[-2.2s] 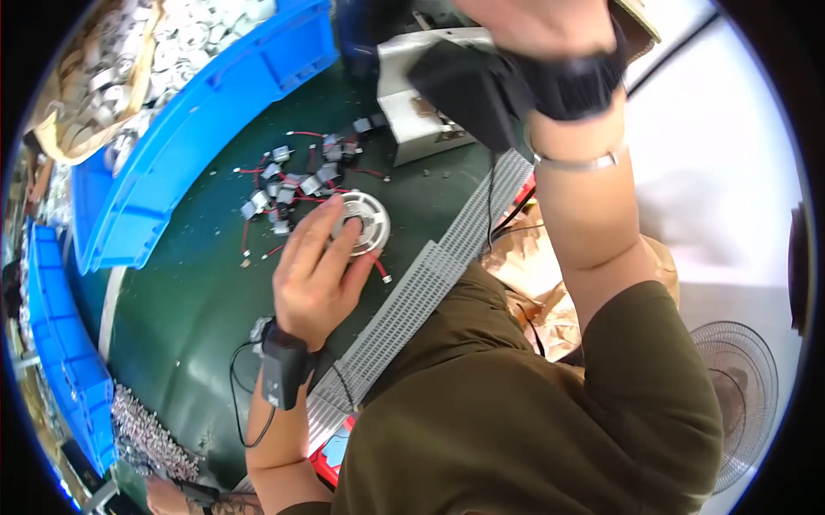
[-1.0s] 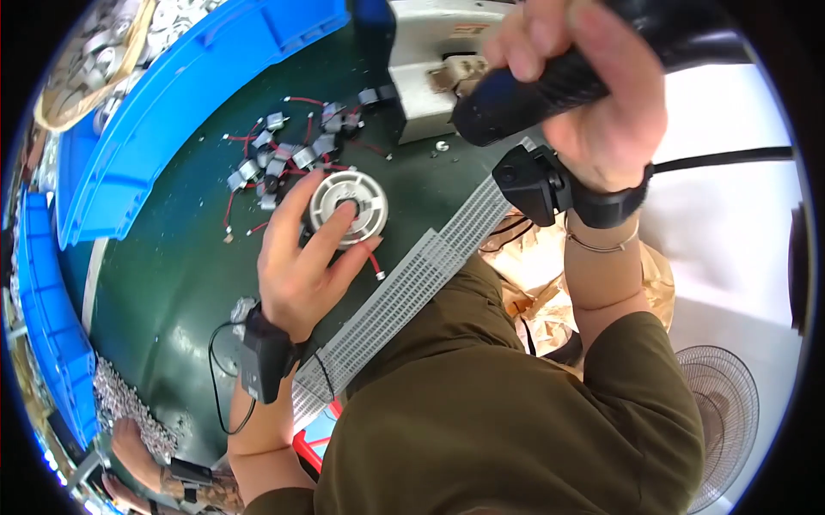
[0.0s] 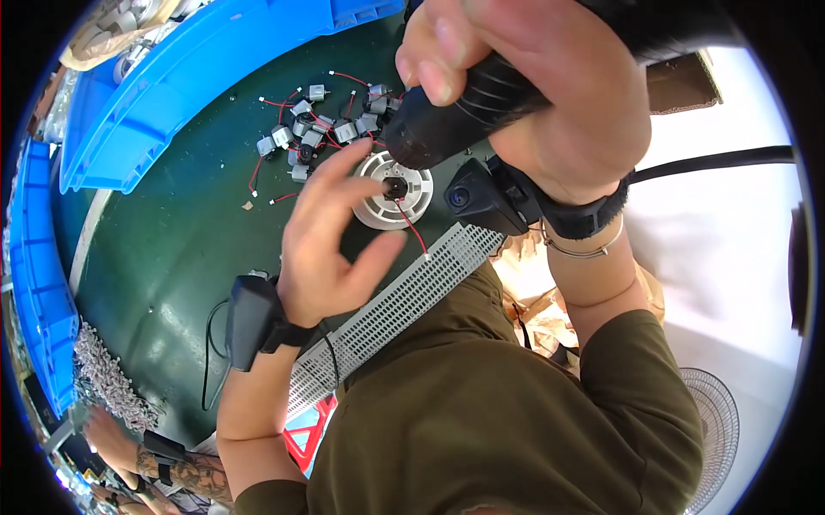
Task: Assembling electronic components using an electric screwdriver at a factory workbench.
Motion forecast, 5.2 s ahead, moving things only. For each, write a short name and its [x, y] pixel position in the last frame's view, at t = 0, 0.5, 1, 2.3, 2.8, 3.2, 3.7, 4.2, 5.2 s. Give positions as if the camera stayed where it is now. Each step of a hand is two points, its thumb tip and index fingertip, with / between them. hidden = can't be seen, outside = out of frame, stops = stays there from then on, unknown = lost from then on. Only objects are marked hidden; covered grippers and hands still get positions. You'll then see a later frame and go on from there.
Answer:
black electric screwdriver: [528, 77] [547, 88] [533, 84] [475, 48] [515, 28] outside hidden hidden hidden
round white plastic housing: [393, 188] [393, 188] [393, 188] [397, 189] [143, 227] [117, 275] [117, 275] hidden hidden
small motor with red wire: [394, 188] [394, 188] [394, 188] [396, 188] [139, 236] [123, 250] [96, 274] hidden hidden
small motor with red wire: hidden hidden hidden hidden hidden hidden [306, 161] [334, 154] [407, 149]
small silver screw: [393, 171] [379, 178] [383, 187] hidden hidden hidden hidden hidden hidden
left hand: [390, 225]/[375, 188] [384, 187]/[378, 174] [387, 189]/[375, 173] [402, 227]/[392, 194] [166, 233]/[141, 226] [266, 174]/[223, 169] [275, 150]/[270, 172] [130, 39]/[129, 36] [405, 235]/[386, 136]
right hand: outside outside [388, 3]/outside [342, 78]/outside outside outside [289, 188]/[274, 135] [339, 194]/[309, 143] [418, 171]/[408, 139]

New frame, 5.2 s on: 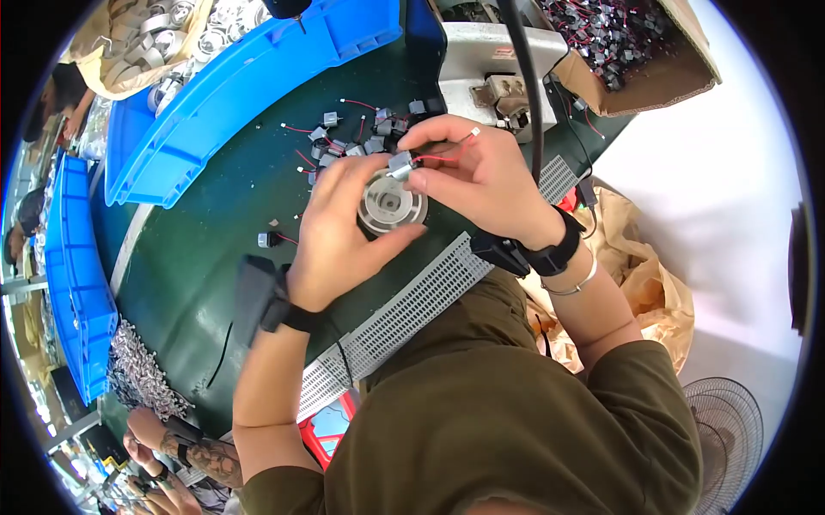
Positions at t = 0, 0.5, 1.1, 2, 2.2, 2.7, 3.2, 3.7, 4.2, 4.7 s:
black electric screwdriver: [286, 6] [286, 6] [309, 12] [581, 70] [600, 79] [536, 86] [548, 90] [530, 92] [523, 61] [472, 24]
round white plastic housing: [391, 202] [378, 199] [393, 197] [392, 197] [394, 197] [386, 196] [383, 199] [380, 197] [341, 215] [151, 317]
small motor with red wire: [401, 165] [386, 197] [392, 197] [383, 203] [386, 201] [390, 196] [390, 197] [390, 198] [365, 205] hidden
small silver screw: hidden hidden hidden hidden [518, 138] [396, 188] [390, 197] hidden hidden hidden
left hand: [410, 242]/[385, 155] [412, 209]/[379, 162] [396, 227]/[393, 197] [383, 235]/[382, 203] [386, 233]/[385, 200] [397, 226]/[392, 198] [398, 229]/[393, 197] [401, 231]/[394, 202] [388, 223]/[365, 197] [248, 241]/[230, 217]
right hand: [412, 184]/[402, 157] [399, 210]/[396, 189] unknown

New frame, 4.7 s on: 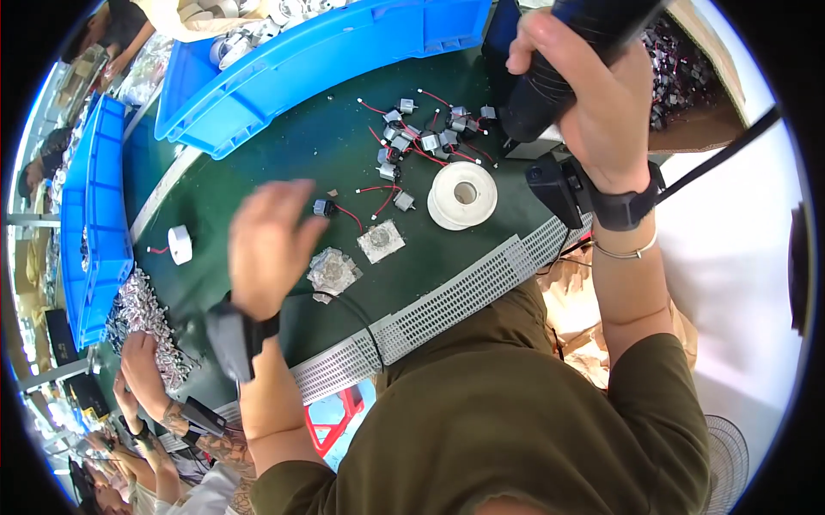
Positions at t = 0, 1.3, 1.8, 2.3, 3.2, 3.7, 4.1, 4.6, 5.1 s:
black electric screwdriver: [567, 58] outside outside outside outside [621, 101] [624, 105] [650, 128] [566, 101]
round white plastic housing: hidden [272, 139] [453, 201] [458, 201] [463, 196] [450, 197] [444, 201] [449, 199] [461, 197]
small motor with red wire: [324, 207] [485, 152] [463, 193] [455, 195] [454, 198] [429, 203] [416, 210] [427, 207] [456, 201]
small silver screw: hidden hidden hidden hidden hidden hidden hidden [595, 161] [485, 173]
left hand: [299, 212]/[286, 184] [269, 157]/[250, 104] [464, 228]/[446, 175] [456, 231]/[461, 156] [463, 226]/[467, 196] [445, 226]/[453, 197] [436, 227]/[447, 199] [446, 228]/[451, 197] [463, 228]/[458, 198]
right hand: [571, 53]/[557, 2] [497, 158]/[494, 118] [491, 201]/[481, 171] [485, 198]/[465, 187] unknown

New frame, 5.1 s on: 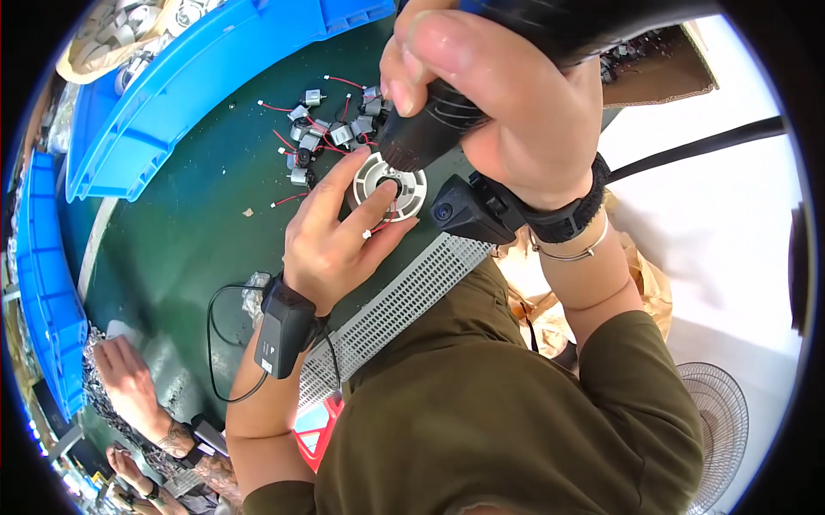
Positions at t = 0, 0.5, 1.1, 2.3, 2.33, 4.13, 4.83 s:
black electric screwdriver: [503, 58] [506, 64] [571, 71] [539, 17] [515, 15] outside outside
round white plastic housing: [389, 187] [389, 190] [397, 183] [228, 186] [198, 200] [146, 268] [146, 268]
round white plastic housing: hidden hidden hidden hidden hidden [146, 16] [387, 191]
small motor with red wire: [389, 187] [390, 190] [404, 182] [233, 182] [200, 200] hidden [145, 271]
small motor with red wire: hidden hidden hidden hidden hidden [397, 111] [388, 189]
left hand: [397, 221]/[385, 190] [399, 223]/[386, 191] [407, 217]/[394, 185] [260, 204]/[224, 182] [224, 213]/[190, 193] unknown
right hand: [381, 51]/outside [361, 80]/[368, 4] [422, 68]/outside outside outside [392, 152]/[388, 106] [407, 196]/[391, 173]

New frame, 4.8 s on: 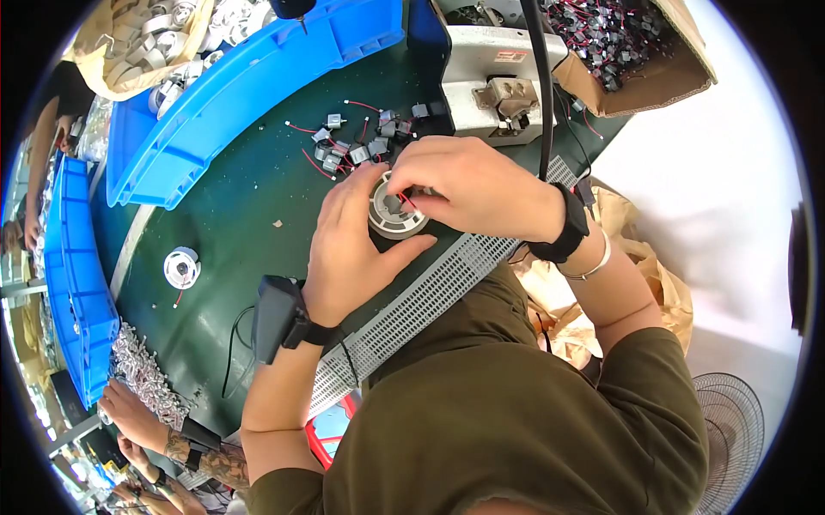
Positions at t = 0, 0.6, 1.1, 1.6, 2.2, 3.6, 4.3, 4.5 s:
black electric screwdriver: [291, 6] [291, 6] [560, 45] [527, 70] [567, 90] [563, 83] [551, 85] [547, 86]
small silver screw: hidden hidden hidden hidden [520, 136] [374, 185] [391, 186] [379, 194]
left hand: [409, 230]/[381, 172] [413, 233]/[405, 203] [397, 231]/[390, 204] [381, 236]/[380, 206] [386, 235]/[382, 206] [411, 236]/[396, 205] [395, 196]/[385, 186] [393, 198]/[380, 196]

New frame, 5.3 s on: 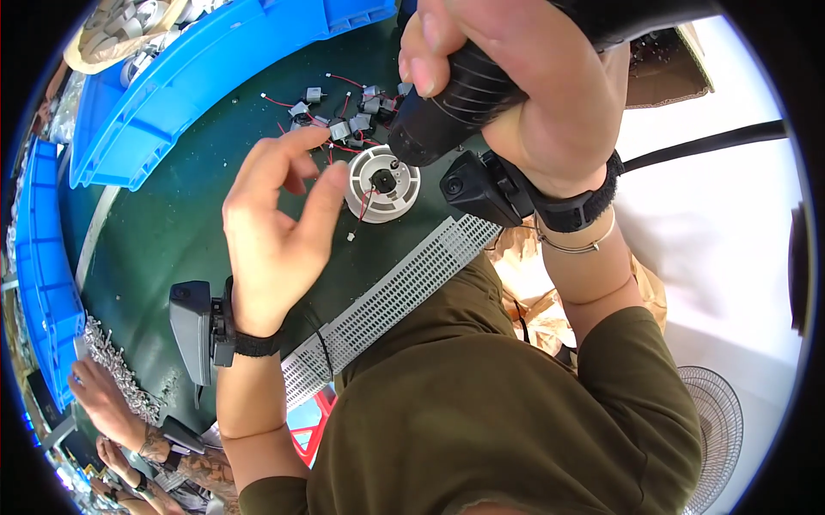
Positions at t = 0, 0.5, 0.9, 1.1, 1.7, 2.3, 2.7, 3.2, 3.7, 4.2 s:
black electric screwdriver: [503, 67] [507, 70] [520, 59] [526, 64] [488, 67] [459, 43] [500, 36] [455, 3] outside outside
round white plastic housing: [384, 182] [384, 182] [384, 182] [384, 182] [384, 182] [377, 183] [385, 180] [129, 240] [103, 247] hidden
small motor with red wire: [383, 182] [383, 182] [383, 182] [383, 182] [383, 182] [375, 181] [381, 178] [249, 200] [103, 249] hidden
small motor with red wire: hidden hidden hidden hidden hidden hidden hidden [297, 94] [291, 65] [308, 55]
left hand: [339, 175]/[327, 139] [323, 172]/[324, 151] [381, 177]/[383, 156] [385, 185]/[383, 163] [328, 171]/[329, 147] [385, 232]/[381, 182] [395, 216]/[383, 186] [148, 213]/[132, 210] [316, 84]/[294, 84] [295, 128]/[285, 83]

